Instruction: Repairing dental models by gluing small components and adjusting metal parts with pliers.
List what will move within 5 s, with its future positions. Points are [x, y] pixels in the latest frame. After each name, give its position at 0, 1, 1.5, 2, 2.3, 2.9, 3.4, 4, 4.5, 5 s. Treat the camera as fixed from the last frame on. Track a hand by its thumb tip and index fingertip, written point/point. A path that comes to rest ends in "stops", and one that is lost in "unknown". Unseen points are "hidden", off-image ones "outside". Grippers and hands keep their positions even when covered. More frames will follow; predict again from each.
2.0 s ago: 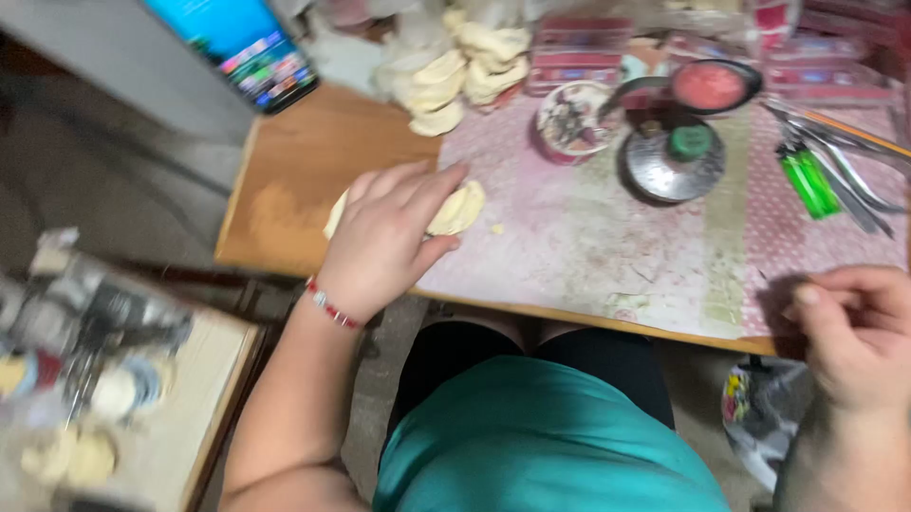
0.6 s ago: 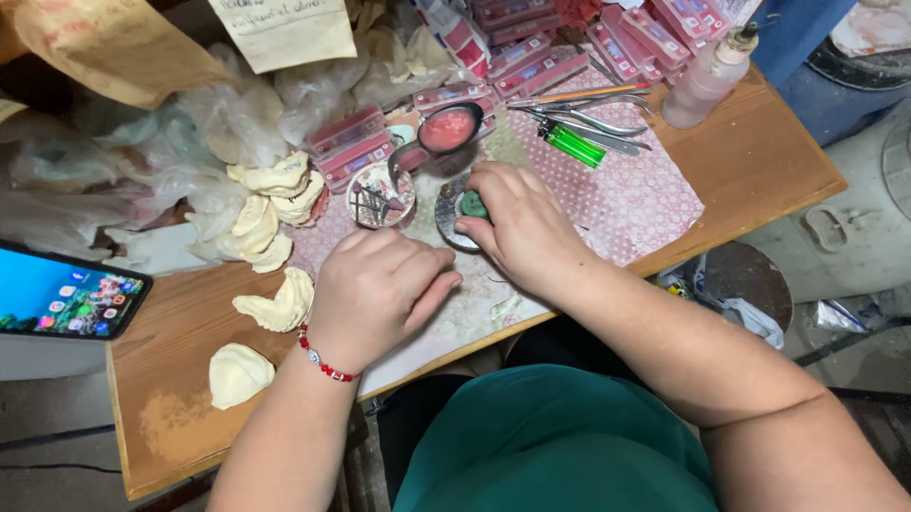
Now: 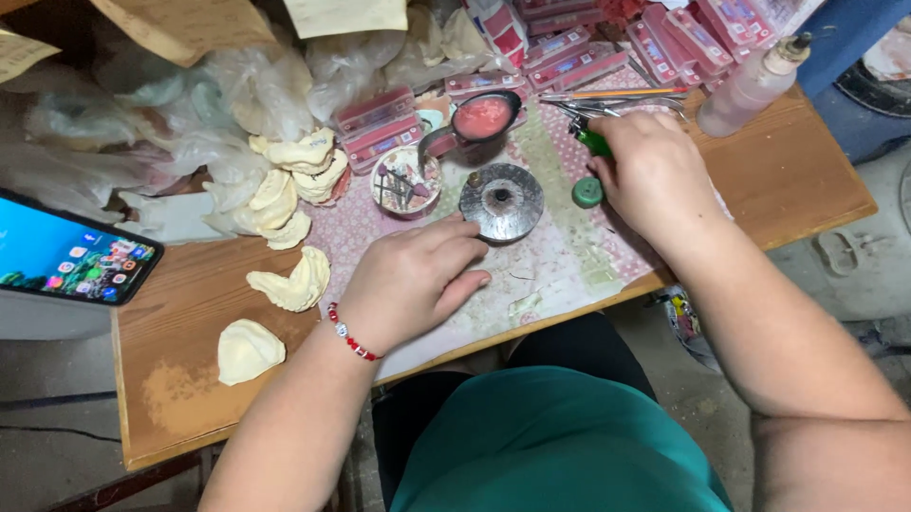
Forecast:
green lighter: [592, 141] [544, 197] [540, 195] [584, 163] [603, 140] [591, 128] stops
translucent squeeze bottle with nozzle: [744, 91] [744, 91] [744, 91] [744, 91] [744, 91] [744, 91] [744, 91] [705, 147] [601, 199] [580, 207]
left hand: [485, 273]/[484, 251] [492, 290]/[490, 273] [488, 289]/[485, 274] [487, 289]/[480, 279] [489, 288]/[481, 277] [492, 289]/[488, 280] [497, 292]/[491, 285] [484, 277]/[468, 277] [486, 271]/[487, 239] [484, 268]/[477, 215]
right hand: [598, 163]/[594, 126] [547, 207]/[539, 183] [544, 199]/[523, 170] [585, 180]/[589, 128] [609, 152]/[601, 121] [734, 183]/[735, 138] [901, 148]/outside [674, 180]/[714, 126] [588, 226]/[611, 184] [593, 213]/[579, 194]

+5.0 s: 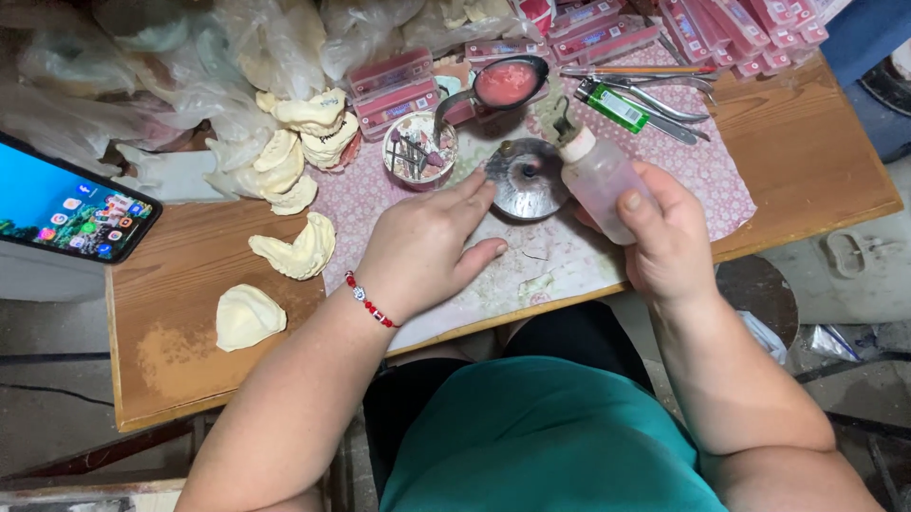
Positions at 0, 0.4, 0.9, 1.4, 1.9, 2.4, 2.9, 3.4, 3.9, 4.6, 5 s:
translucent squeeze bottle with nozzle: [604, 183] [614, 203] [621, 201] [617, 204] [618, 205] [618, 204] [621, 200] stops
left hand: [497, 244]/[494, 188] [503, 259]/[499, 178] [519, 281]/[519, 256] [507, 268]/[502, 255] [505, 264]/[494, 256] [505, 262]/[494, 254] stops
right hand: [617, 190]/[602, 172] [624, 209]/[611, 191] [603, 223]/[636, 168] [599, 225]/[628, 171] [607, 224]/[627, 175] [609, 222]/[627, 176] [614, 218]/[630, 173] stops

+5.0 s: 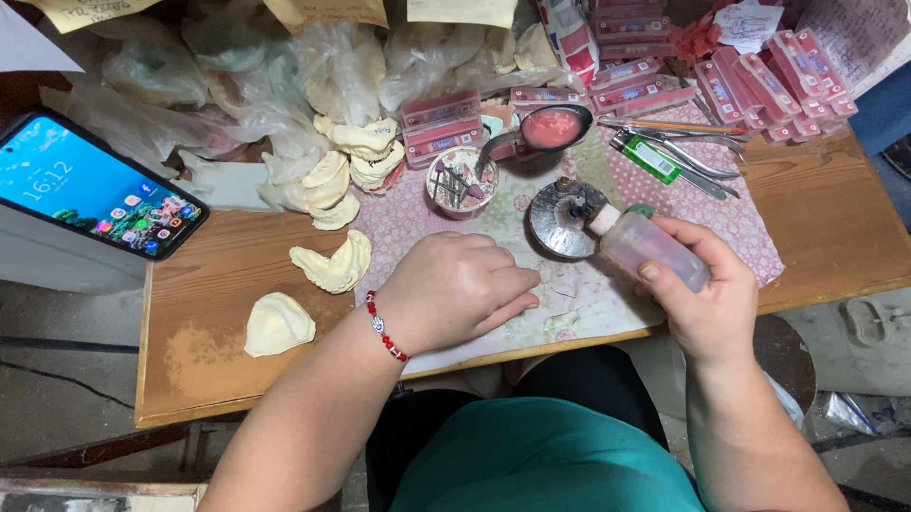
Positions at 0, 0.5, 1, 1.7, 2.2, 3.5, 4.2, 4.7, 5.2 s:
right hand: [644, 267]/[656, 227] [651, 273]/[678, 218] [632, 269]/[659, 218] stops

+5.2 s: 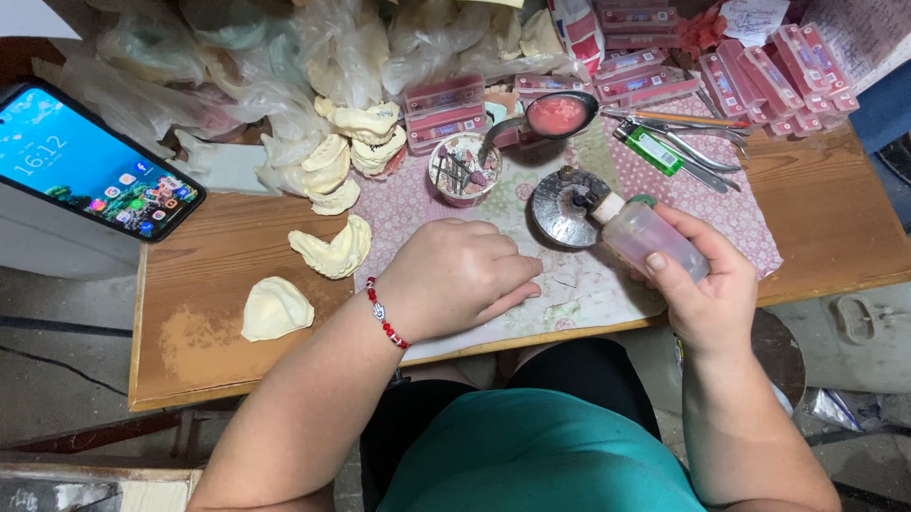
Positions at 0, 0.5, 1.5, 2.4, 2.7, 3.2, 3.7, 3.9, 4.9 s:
left hand: [538, 285]/[522, 275] [539, 284]/[522, 275] [538, 285]/[524, 273] [539, 286]/[523, 276] [538, 285]/[522, 276] [538, 285]/[522, 276] [538, 284]/[519, 276] [537, 284]/[520, 276] [530, 265]/[520, 255]

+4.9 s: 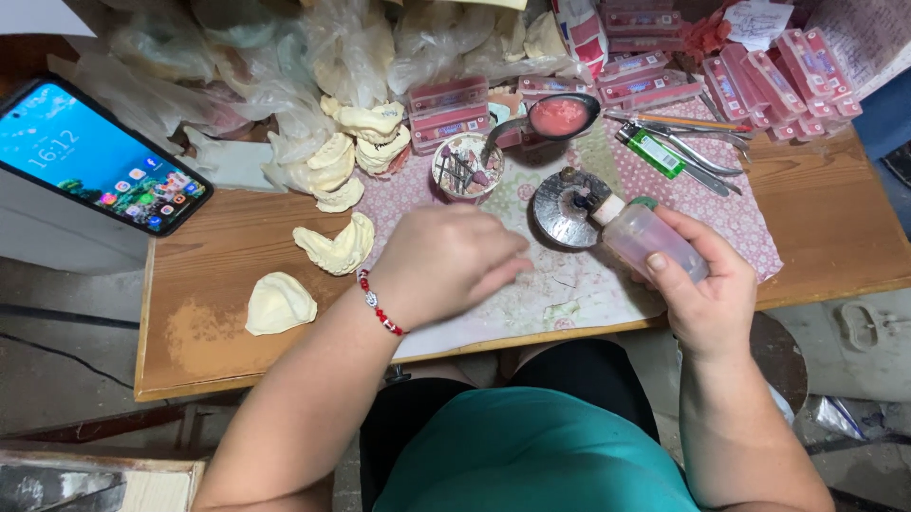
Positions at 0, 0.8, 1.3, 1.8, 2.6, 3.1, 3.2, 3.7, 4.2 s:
translucent squeeze bottle with nozzle: [651, 240] [647, 249] [647, 248] [648, 248] [644, 245] [640, 246] [641, 246] [641, 244] [787, 215]
left hand: [529, 265]/[520, 255] [424, 153]/[443, 154] [420, 135]/[446, 142] [433, 143]/[442, 146] [463, 145]/[470, 149] [443, 138]/[455, 147] [445, 138]/[456, 146] [441, 141]/[450, 145] [429, 146]/[442, 148]
right hand: [652, 257]/[661, 216] [648, 264]/[655, 223] [649, 264]/[656, 222] [649, 262]/[655, 222] [648, 259]/[652, 220] [646, 259]/[653, 218] [648, 258]/[654, 220] [644, 258]/[650, 218] [814, 236]/[779, 198]

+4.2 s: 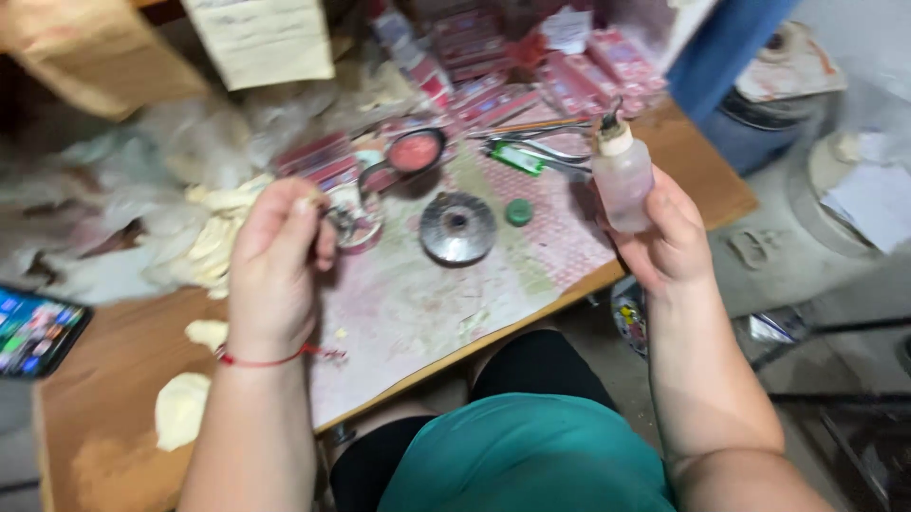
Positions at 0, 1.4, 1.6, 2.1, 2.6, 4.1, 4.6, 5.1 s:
translucent squeeze bottle with nozzle: [622, 178] [685, 139] [685, 139] [685, 139] [685, 139] [685, 139] hidden hidden
left hand: [306, 200]/[319, 199] [658, 370]/[652, 358] [653, 388]/[670, 371] [614, 393]/[625, 384] [425, 406]/[420, 399] [228, 401]/[137, 375] [237, 401]/[88, 388] [349, 461]/[265, 408]
right hand: [651, 188]/[621, 164] [613, 334]/[617, 349] [664, 319]/[649, 341] [694, 276]/[682, 270] [604, 288]/[611, 264] [442, 15]/[469, 17] unknown

